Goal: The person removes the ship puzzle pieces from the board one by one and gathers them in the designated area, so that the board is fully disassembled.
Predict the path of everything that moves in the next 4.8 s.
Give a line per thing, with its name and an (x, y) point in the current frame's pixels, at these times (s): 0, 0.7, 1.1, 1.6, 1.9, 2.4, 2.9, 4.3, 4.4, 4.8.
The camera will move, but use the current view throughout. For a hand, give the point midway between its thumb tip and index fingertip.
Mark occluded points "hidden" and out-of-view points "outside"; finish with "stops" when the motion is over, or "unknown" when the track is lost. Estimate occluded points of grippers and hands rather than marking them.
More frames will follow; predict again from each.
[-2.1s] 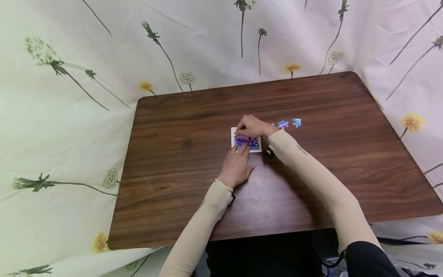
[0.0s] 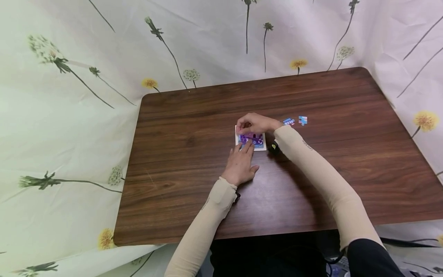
purple and blue puzzle piece: (243, 138) (243, 137) (243, 137) (244, 136) (247, 136) (249, 135) (256, 124) (280, 136) stops
right hand: (230, 133) (232, 135) (234, 134) (237, 137) (241, 136) (239, 136) (245, 128) (270, 135) stops

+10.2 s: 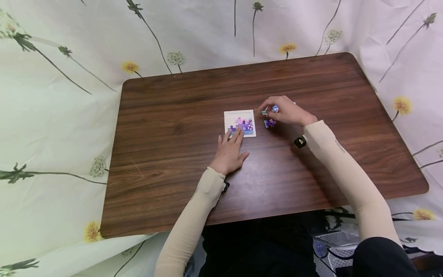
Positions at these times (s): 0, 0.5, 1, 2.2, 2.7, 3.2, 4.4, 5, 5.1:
left hand: (237, 141) (238, 141) (238, 142) (249, 136) stops
right hand: (255, 112) (244, 112) (233, 118) stops

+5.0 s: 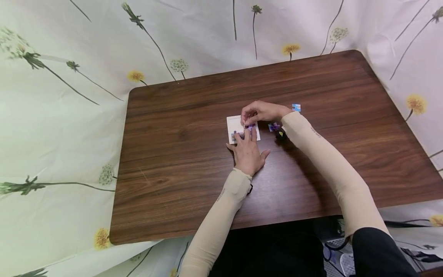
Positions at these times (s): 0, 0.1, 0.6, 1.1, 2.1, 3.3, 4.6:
pink cross-shaped puzzle piece: (245, 125) (245, 125) (245, 125) (245, 127) (249, 117) (279, 118) (287, 124)
right hand: (236, 124) (234, 124) (235, 125) (233, 125) (240, 115) (269, 114) (280, 121)

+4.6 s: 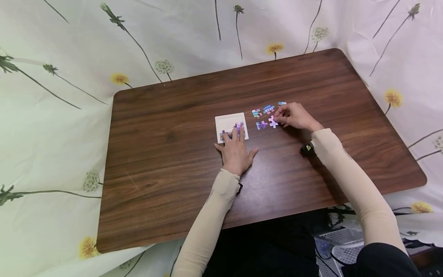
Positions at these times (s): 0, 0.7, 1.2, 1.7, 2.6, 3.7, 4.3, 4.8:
purple and pink puzzle piece: (239, 125) (239, 125) (239, 125) (239, 125) (240, 127) (245, 124) (275, 116) (287, 116)
right hand: (266, 119) (267, 119) (267, 118) (249, 117) (233, 124) (239, 120) (266, 113) (279, 111)

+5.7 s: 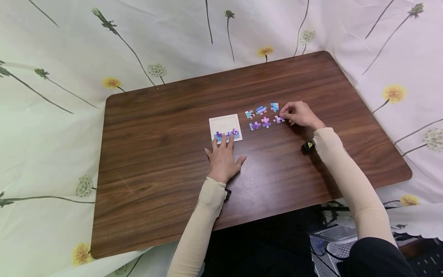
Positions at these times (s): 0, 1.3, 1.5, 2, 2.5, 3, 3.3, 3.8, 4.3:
right hand: (272, 115) (235, 114) (222, 118) (207, 127) (207, 131) stops

